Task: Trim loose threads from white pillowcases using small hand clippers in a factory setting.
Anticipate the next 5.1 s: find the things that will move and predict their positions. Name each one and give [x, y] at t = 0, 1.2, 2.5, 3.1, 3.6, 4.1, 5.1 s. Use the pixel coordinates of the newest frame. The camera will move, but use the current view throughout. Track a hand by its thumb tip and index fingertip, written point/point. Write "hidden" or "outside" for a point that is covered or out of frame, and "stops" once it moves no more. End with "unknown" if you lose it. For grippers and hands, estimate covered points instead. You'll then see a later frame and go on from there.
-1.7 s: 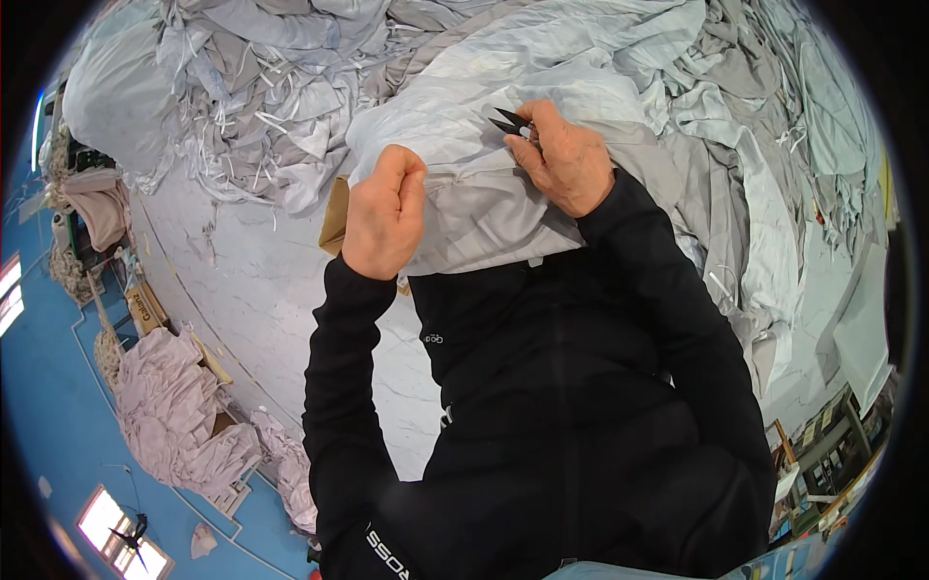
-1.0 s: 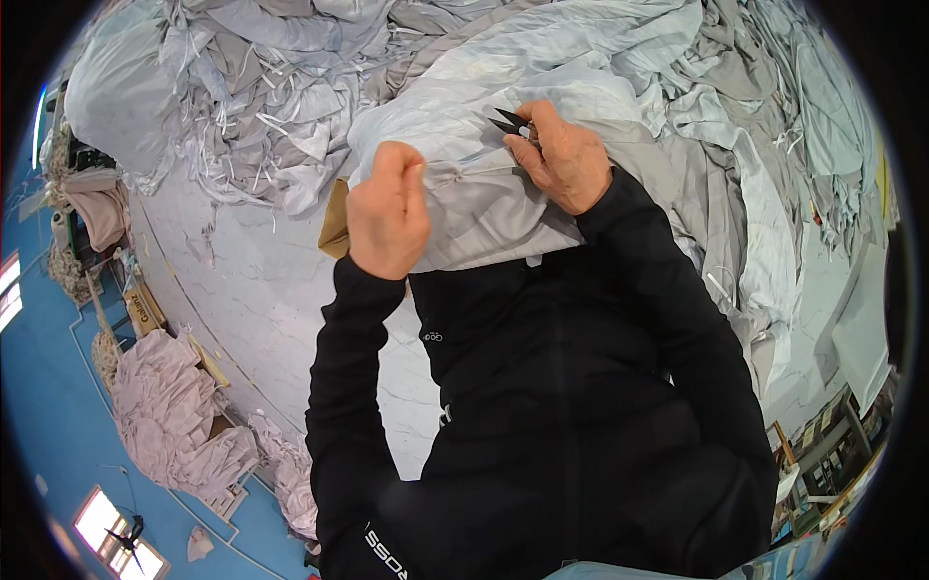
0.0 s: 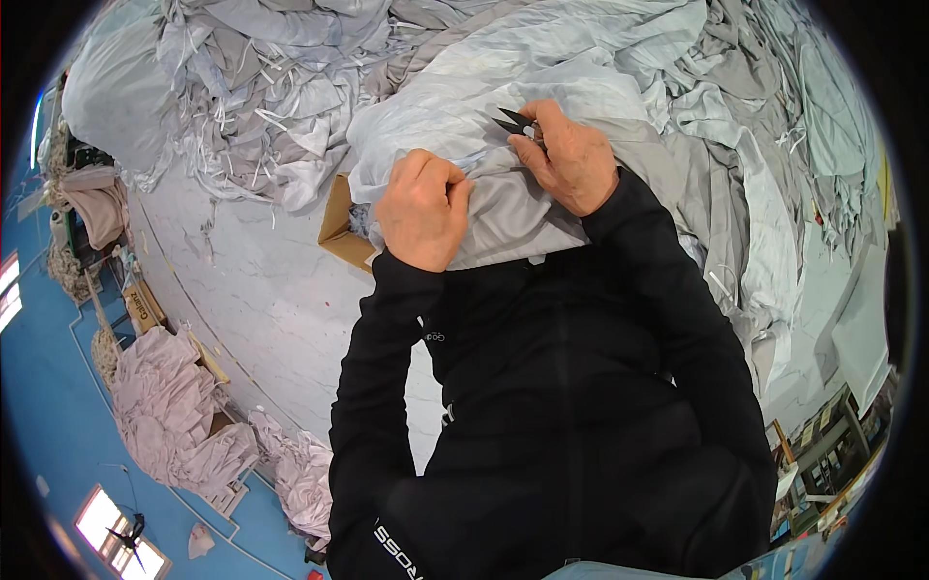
black thread clippers: [527, 129] [509, 156] [528, 140] [522, 138] [488, 155] [452, 166] [430, 183]
grey and pale blue pillowcase: [493, 177] [503, 184] [483, 175] [483, 179] [454, 184] [434, 201] [457, 146]
left hand: [467, 189]/[456, 180] [457, 141]/[448, 150] [325, 250]/[324, 252] [457, 174]/[448, 160] [421, 160]/[422, 170] [399, 172]/[397, 182] [414, 186]/[412, 191]
right hand: [518, 143]/[528, 115] [504, 167]/[504, 143] [510, 149]/[514, 125] [506, 153]/[512, 127] [478, 172]/[475, 149] [442, 180]/[440, 154] [452, 195]/[439, 173]

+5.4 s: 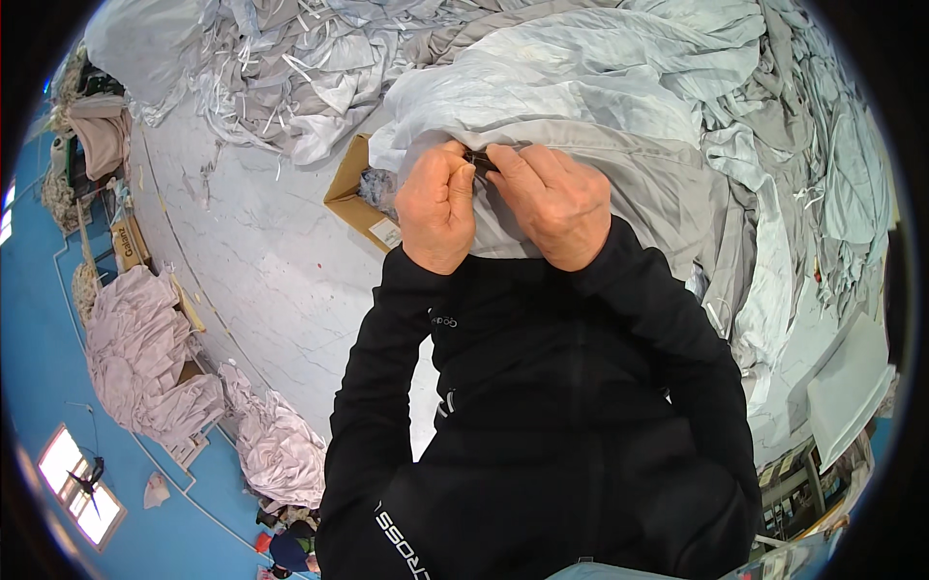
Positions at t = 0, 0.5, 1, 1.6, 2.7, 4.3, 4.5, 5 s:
black thread clippers: [480, 159] [483, 161] [485, 161] [489, 157] [554, 107] [515, 136] stops
grey and pale blue pillowcase: [515, 130] [516, 130] [517, 130] [514, 127] [513, 149] [500, 175] stops
left hand: [466, 166]/[462, 171] [473, 167]/[467, 172] [474, 166]/[468, 170] [460, 162]/[459, 167] [477, 146]/[467, 124] [460, 125]/[456, 130] [460, 129]/[458, 135] [448, 134]/[446, 140]
right hand: [503, 178]/[499, 148] [508, 176]/[502, 149] [508, 178]/[502, 149] [511, 175]/[505, 150] [542, 115]/[543, 99] [509, 147]/[513, 121] stops

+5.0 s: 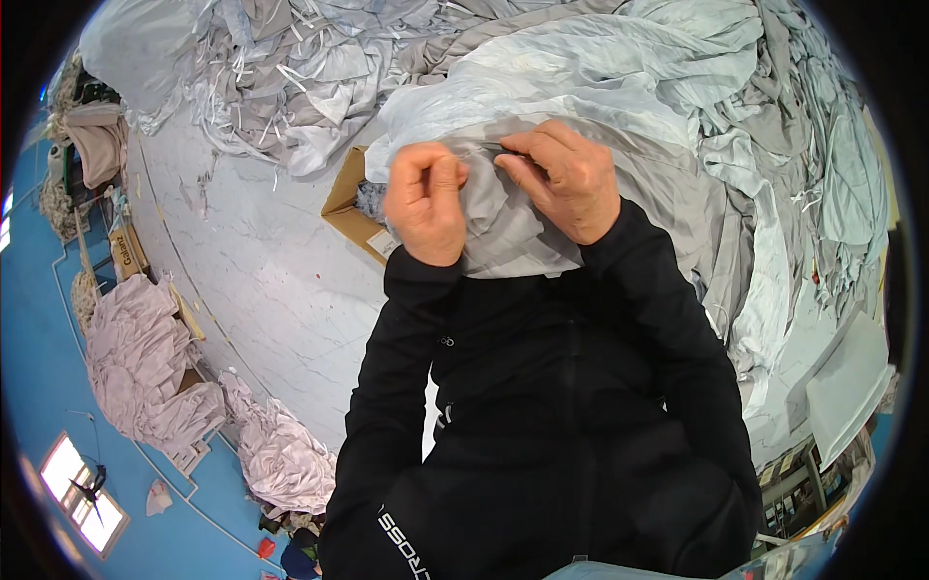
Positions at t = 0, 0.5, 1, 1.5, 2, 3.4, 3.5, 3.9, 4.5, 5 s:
black thread clippers: [515, 157] [540, 130] [532, 105] [521, 105] [525, 106] [802, 259] [848, 330] [750, 170] [634, 159] [630, 161]
grey and pale blue pillowcase: [496, 196] [487, 174] [508, 172] [507, 172] [499, 170] [565, 235] [573, 268] [566, 178] [553, 173] [564, 175]
left hand: [443, 155]/[441, 161] [341, 209]/[328, 198] [478, 167]/[464, 145] [468, 165]/[460, 148] [426, 165]/[424, 149] [394, 272]/[379, 265] [378, 298]/[364, 288] [404, 157]/[401, 165] [468, 175]/[472, 165] [506, 163]/[510, 161]
right hand: [508, 162]/[514, 145] [523, 145]/[531, 117] [513, 119]/[526, 111] [503, 114]/[516, 112] [508, 115]/[520, 111] [774, 286]/[800, 278] [815, 339]/[837, 328] [734, 167]/[738, 154] [625, 159]/[629, 145] [620, 161]/[625, 146]

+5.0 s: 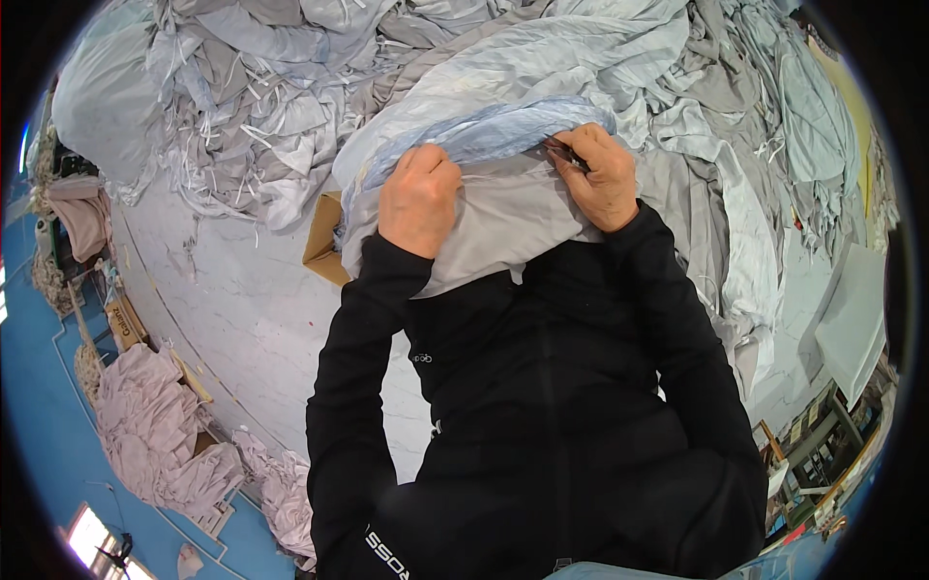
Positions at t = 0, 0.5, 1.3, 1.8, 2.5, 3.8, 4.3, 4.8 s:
black thread clippers: [566, 152] [542, 180] [529, 191] [489, 199] [477, 198] [511, 177] [510, 176] [493, 190]
grey and pale blue pillowcase: [505, 181] [491, 193] [485, 201] [485, 220] [484, 221] [463, 204] [463, 207] [458, 211]
left hand: [450, 182]/[452, 180] [449, 193]/[443, 187] [448, 201]/[438, 194] [458, 210]/[448, 205] [461, 211]/[449, 207] [415, 206]/[420, 187] [415, 197]/[417, 196] [422, 204]/[415, 193]
right hand: [558, 155]/[558, 140] [538, 192]/[533, 160] [519, 204]/[512, 172] [499, 211]/[491, 187] [499, 209]/[490, 189] [502, 191]/[499, 165] [502, 191]/[499, 163] [488, 207]/[482, 177]

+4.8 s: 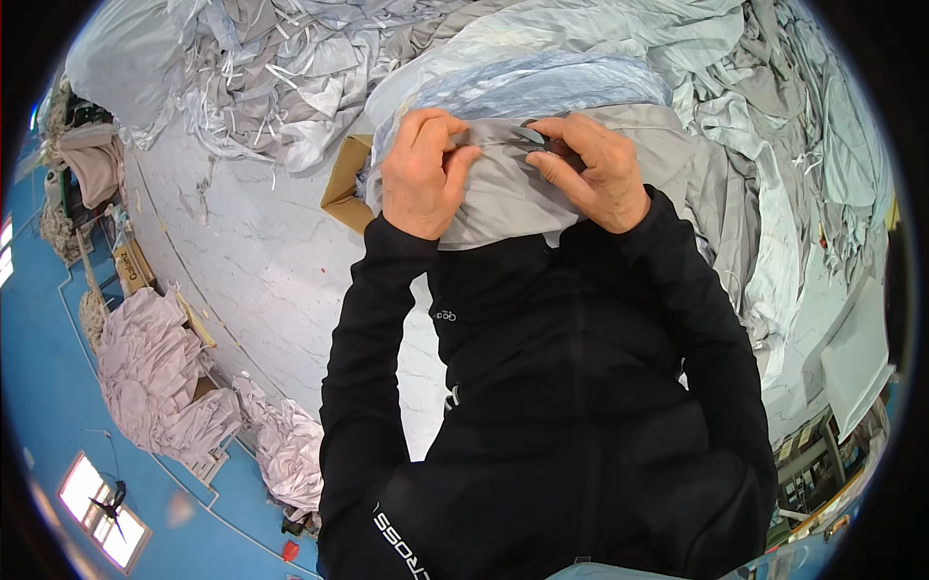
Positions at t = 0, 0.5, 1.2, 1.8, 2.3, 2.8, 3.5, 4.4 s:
black thread clippers: [546, 142] [545, 140] [516, 158] [506, 157] [532, 151] [500, 151] [496, 127] [468, 164]
grey and pale blue pillowcase: [505, 159] [508, 163] [502, 180] [501, 183] [479, 162] [460, 164] [471, 165] [468, 190]
left hand: [464, 148]/[459, 135] [467, 152]/[463, 147] [476, 169]/[464, 166] [480, 171]/[469, 168] [333, 205]/[330, 206] [409, 166]/[401, 146] [444, 159]/[437, 153] [442, 172]/[428, 176]
right hand: [537, 159]/[536, 127] [539, 157]/[538, 126] [523, 170]/[520, 144] [519, 167]/[515, 146] [532, 165]/[529, 135] [496, 170]/[492, 139] [486, 139]/[486, 118] [480, 176]/[472, 150]

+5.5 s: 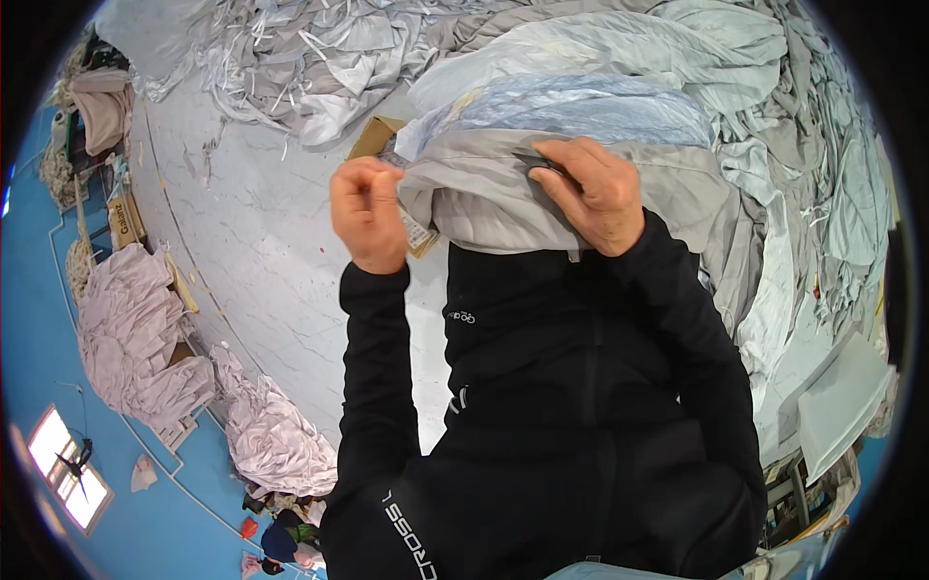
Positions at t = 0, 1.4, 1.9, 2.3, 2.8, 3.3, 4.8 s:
black thread clippers: [546, 164] [721, 164] [713, 170] [755, 168] [735, 154] [662, 147] [745, 153]
grey and pale blue pillowcase: [508, 167] [598, 160] [596, 155] [615, 154] [603, 149] [581, 150] [604, 148]
left hand: [388, 171]/[387, 177] [394, 134]/[395, 139] [406, 162]/[400, 163] [376, 167]/[372, 174] [390, 145]/[387, 153] [340, 184]/[347, 182] [428, 125]/[417, 137]
right hand: [542, 172]/[543, 146] [707, 153]/[705, 148] [697, 169]/[699, 164] [730, 163]/[733, 168] [711, 148]/[715, 133] [646, 168]/[641, 140] [725, 152]/[723, 161]

